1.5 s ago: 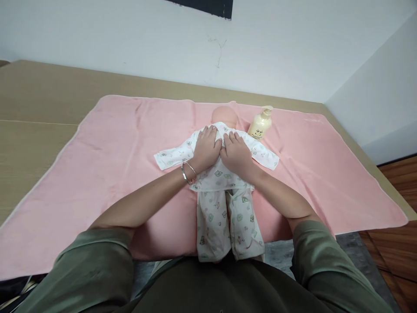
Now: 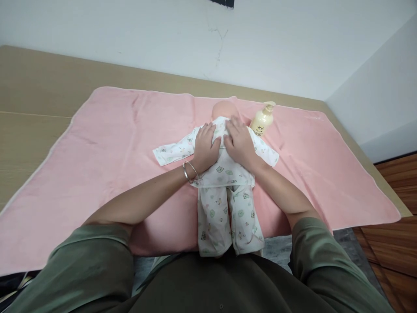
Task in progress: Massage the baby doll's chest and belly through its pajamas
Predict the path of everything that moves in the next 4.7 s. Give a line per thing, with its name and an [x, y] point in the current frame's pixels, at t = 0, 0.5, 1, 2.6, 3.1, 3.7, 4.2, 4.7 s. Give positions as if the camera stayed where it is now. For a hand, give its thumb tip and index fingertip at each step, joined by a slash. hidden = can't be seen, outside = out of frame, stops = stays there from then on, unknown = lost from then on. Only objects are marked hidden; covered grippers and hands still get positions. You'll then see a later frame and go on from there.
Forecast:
left hand: [219, 138]/[218, 126] [219, 139]/[219, 127] [226, 131]/[228, 119] unknown
right hand: [228, 135]/[225, 122] [226, 135]/[222, 124] [244, 121]/[238, 104] [191, 175]/[187, 138] unknown

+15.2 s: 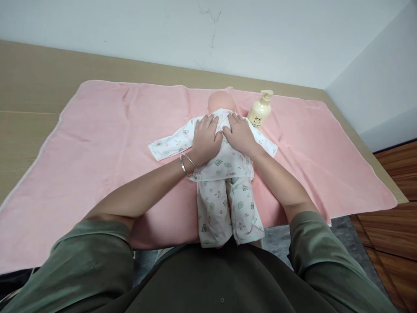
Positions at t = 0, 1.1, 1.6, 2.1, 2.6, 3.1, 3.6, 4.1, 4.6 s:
right hand: [225, 127]/[228, 115] [226, 127]/[226, 116] [224, 131]/[225, 117] [224, 132]/[224, 119] [225, 130]/[226, 118] [224, 128]/[224, 114] [223, 128]/[224, 114] [229, 120]/[223, 104] [224, 128]/[219, 116]

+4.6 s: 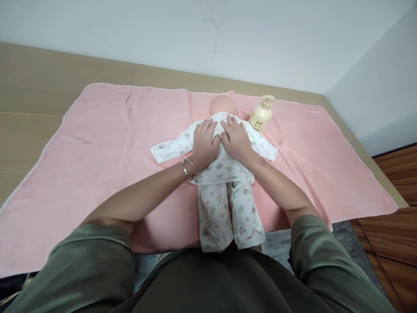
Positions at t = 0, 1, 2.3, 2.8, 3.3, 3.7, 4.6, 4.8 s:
left hand: [217, 135]/[219, 123] [244, 86]/[253, 92] [213, 121]/[257, 126] [205, 212]/[185, 170] [225, 134]/[225, 114] [216, 131]/[222, 125] [219, 134]/[223, 124] [220, 136]/[223, 124]
right hand: [226, 132]/[221, 119] [259, 103]/[260, 89] [191, 175]/[200, 121] [168, 232]/[163, 182] [208, 150]/[200, 126] [223, 132]/[223, 120] [224, 134]/[222, 124] [225, 131]/[228, 118]

